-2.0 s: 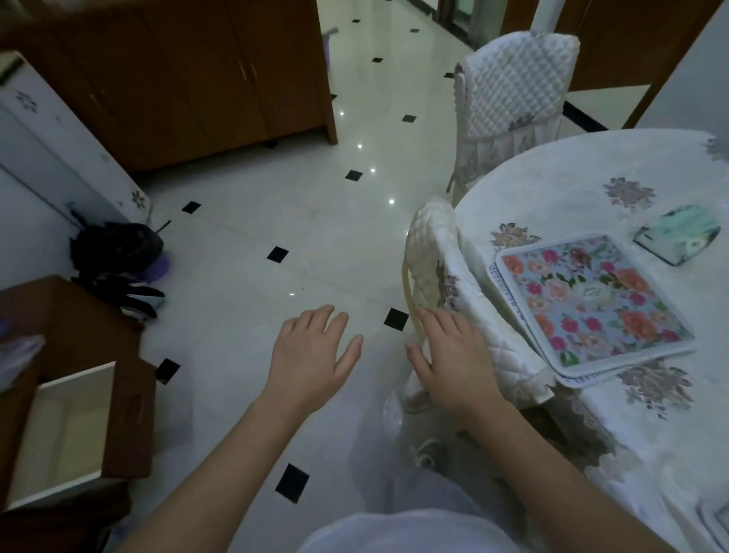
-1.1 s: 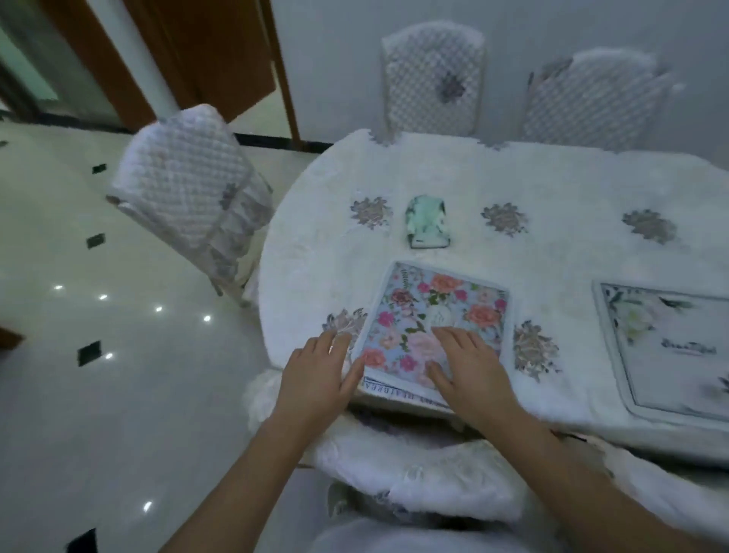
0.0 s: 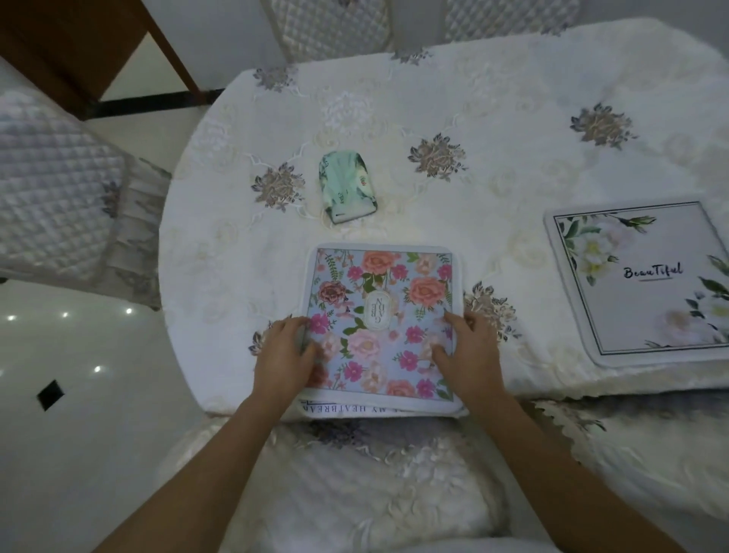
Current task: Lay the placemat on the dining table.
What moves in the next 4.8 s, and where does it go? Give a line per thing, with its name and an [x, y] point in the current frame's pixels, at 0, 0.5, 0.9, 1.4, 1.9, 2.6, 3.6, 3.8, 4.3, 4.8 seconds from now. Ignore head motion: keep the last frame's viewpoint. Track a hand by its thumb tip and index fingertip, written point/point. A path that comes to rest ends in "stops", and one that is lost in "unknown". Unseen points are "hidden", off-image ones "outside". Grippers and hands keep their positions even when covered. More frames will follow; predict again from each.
pink rose floral placemat: [379, 322] [367, 337] [364, 361] [334, 376] [110, 428] [42, 367] [203, 200] [231, 209] [244, 221] [244, 223]
left hand: [312, 342]/[308, 323] [296, 356]/[295, 336] [270, 367]/[272, 345] [199, 416]/[189, 378] outside outside [107, 182]/[102, 163] [145, 190]/[151, 176] [164, 185]/[175, 171] [216, 168]/[233, 155]
right hand: [435, 348]/[447, 319] [436, 359]/[435, 325] [430, 429]/[435, 389] [433, 480]/[448, 430] [182, 469]/[174, 430] [41, 377]/[35, 349] [225, 180]/[227, 166] [252, 212]/[264, 200] [250, 253]/[272, 253] [210, 267]/[230, 263]

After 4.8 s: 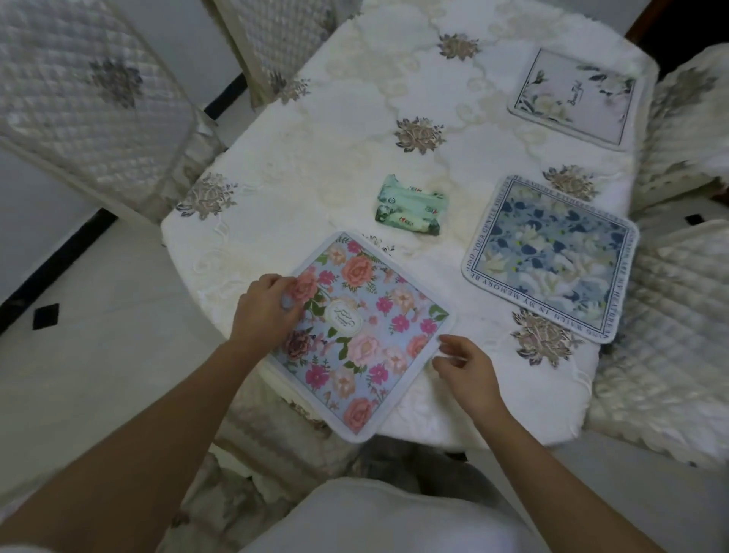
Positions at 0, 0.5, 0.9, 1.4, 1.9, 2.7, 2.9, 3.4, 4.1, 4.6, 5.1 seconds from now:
pink rose floral placemat: [349, 328] [337, 345] [332, 344] [392, 345] [372, 319] [353, 309] [355, 311] [350, 309] [341, 302] stops
left hand: [301, 306]/[290, 282] [275, 319]/[271, 312] [261, 358]/[253, 354] [353, 407]/[334, 400] [334, 382]/[319, 372] [319, 377]/[304, 364] [328, 383]/[312, 371] [327, 379]/[312, 369] [315, 371]/[297, 361] [321, 367]/[292, 358] [297, 316]/[271, 308]
right hand: [435, 360]/[439, 339] [411, 353]/[413, 332] [390, 304]/[379, 282] [457, 313]/[438, 293] [433, 273]/[409, 258] [421, 271]/[397, 255] [423, 273]/[398, 258] [413, 270]/[391, 253] [410, 268]/[395, 252] [406, 271]/[395, 254] [335, 276]/[318, 263]

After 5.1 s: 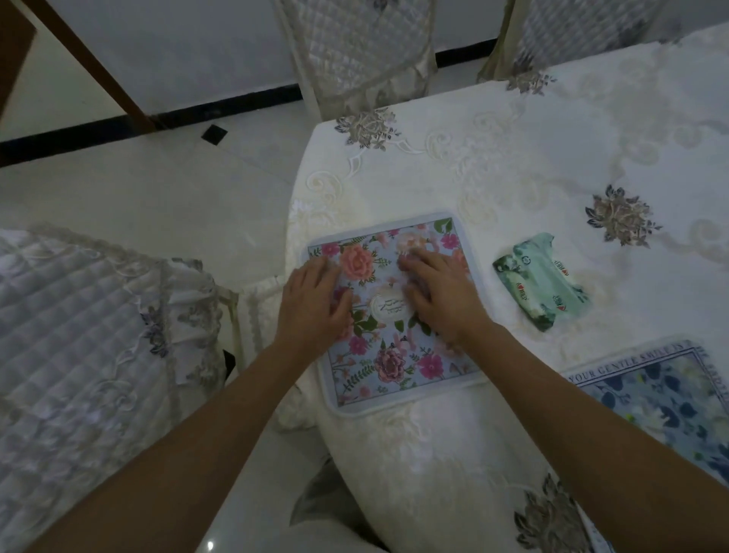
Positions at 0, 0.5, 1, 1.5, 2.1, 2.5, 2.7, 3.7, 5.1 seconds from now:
left hand: [348, 291]/[336, 265] [344, 287]/[337, 257] [363, 262]/[355, 246] [365, 259]/[354, 246] [364, 263]/[353, 248] [339, 270]/[328, 253] [332, 278]/[319, 261] [357, 408]/[340, 384] [364, 448]/[350, 418]
right hand: [410, 286]/[407, 261] [399, 265]/[396, 240] [384, 260]/[380, 240] [384, 257]/[380, 237] [395, 256]/[390, 235] [428, 249]/[428, 224] [433, 253]/[441, 224] [478, 399]/[479, 359] [457, 421]/[455, 388]

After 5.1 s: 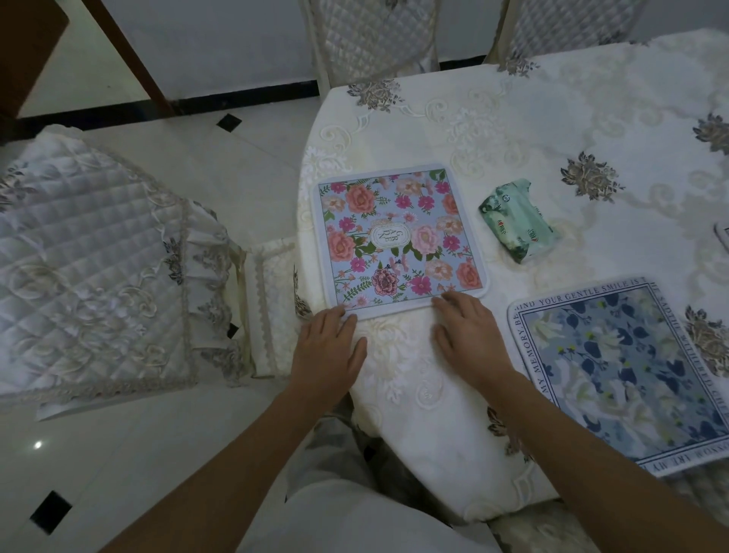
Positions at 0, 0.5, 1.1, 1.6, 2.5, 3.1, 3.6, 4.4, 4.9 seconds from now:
left hand: [359, 338]/[348, 321] [369, 336]/[360, 320] [354, 299]/[344, 283] [340, 232]/[333, 218] [354, 190]/[351, 182] [349, 187]/[344, 184] [334, 229]/[323, 216] [405, 330]/[390, 312] [349, 333]/[332, 305]
right hand: [441, 327]/[440, 302] [427, 336]/[424, 306] [463, 290]/[468, 265] [441, 210]/[450, 188] [399, 187]/[399, 170] [397, 183]/[395, 171] [442, 217]/[446, 197] [413, 326]/[408, 302] [464, 322]/[466, 293]

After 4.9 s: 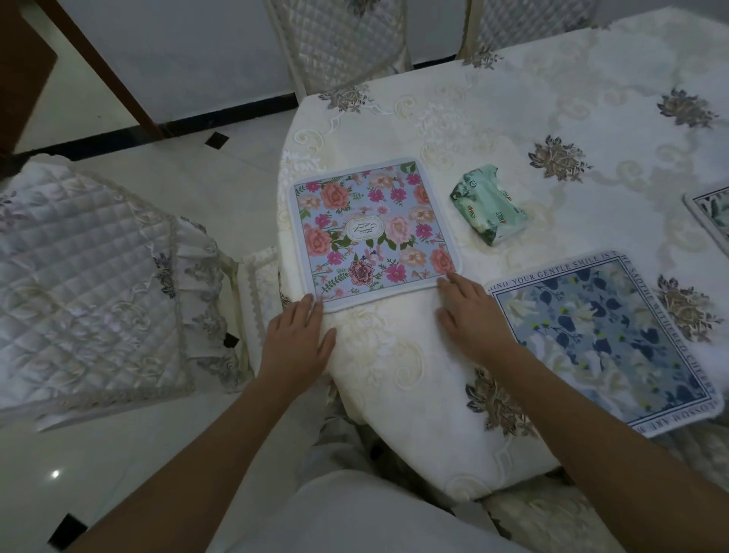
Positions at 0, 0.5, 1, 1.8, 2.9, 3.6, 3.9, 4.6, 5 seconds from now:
blue floral placemat with lettered border: [592, 340] [592, 340] [592, 340] [592, 340] [592, 340] [592, 340] [592, 340] [567, 345] [562, 350]
left hand: [331, 328]/[315, 304] [365, 390]/[353, 369] [458, 495]/[454, 450] outside outside [691, 498]/[630, 470] [631, 434]/[574, 412] [547, 385]/[525, 363] [543, 387]/[527, 362]
right hand: [444, 309]/[444, 281] [459, 393]/[457, 370] outside/[574, 547] outside outside [725, 452]/[699, 407] [697, 392]/[676, 358] [665, 338]/[659, 316] [662, 331]/[646, 310]

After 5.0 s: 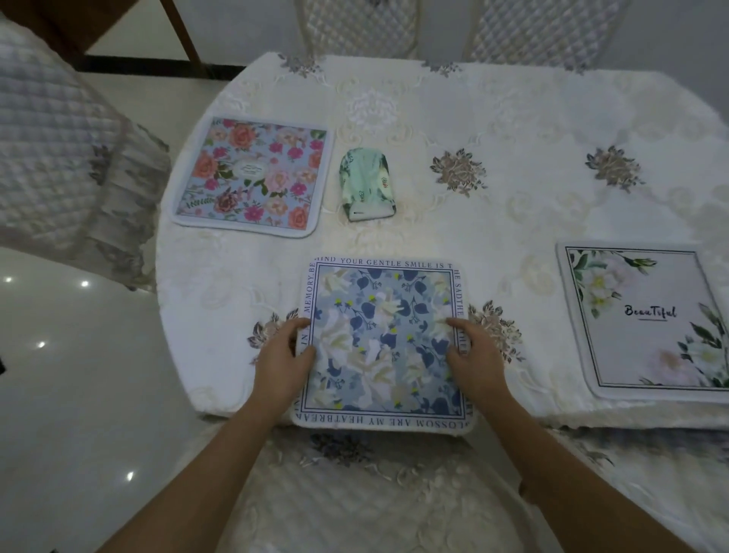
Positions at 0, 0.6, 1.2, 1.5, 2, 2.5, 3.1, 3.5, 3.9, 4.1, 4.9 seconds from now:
blue floral placemat with lettered border: [382, 340] [383, 319] [374, 331] [374, 331] [369, 326] stops
left hand: [312, 345]/[310, 321] [314, 342]/[311, 310] [303, 352]/[301, 322] [305, 350]/[303, 321] [301, 340]/[294, 311] [361, 282]/[358, 263] [355, 275]/[351, 262] [323, 282]/[315, 266] [361, 273]/[359, 259] [343, 274]/[339, 264] [309, 372]/[300, 354]
right hand: [451, 343]/[448, 321] [455, 332]/[453, 300] [444, 348]/[445, 315] [443, 347]/[444, 314] [438, 339]/[438, 311] [375, 279]/[377, 252] [376, 277]/[380, 254] [417, 286]/[422, 259] [370, 279]/[370, 258] [398, 280]/[397, 256] [436, 383]/[442, 349]

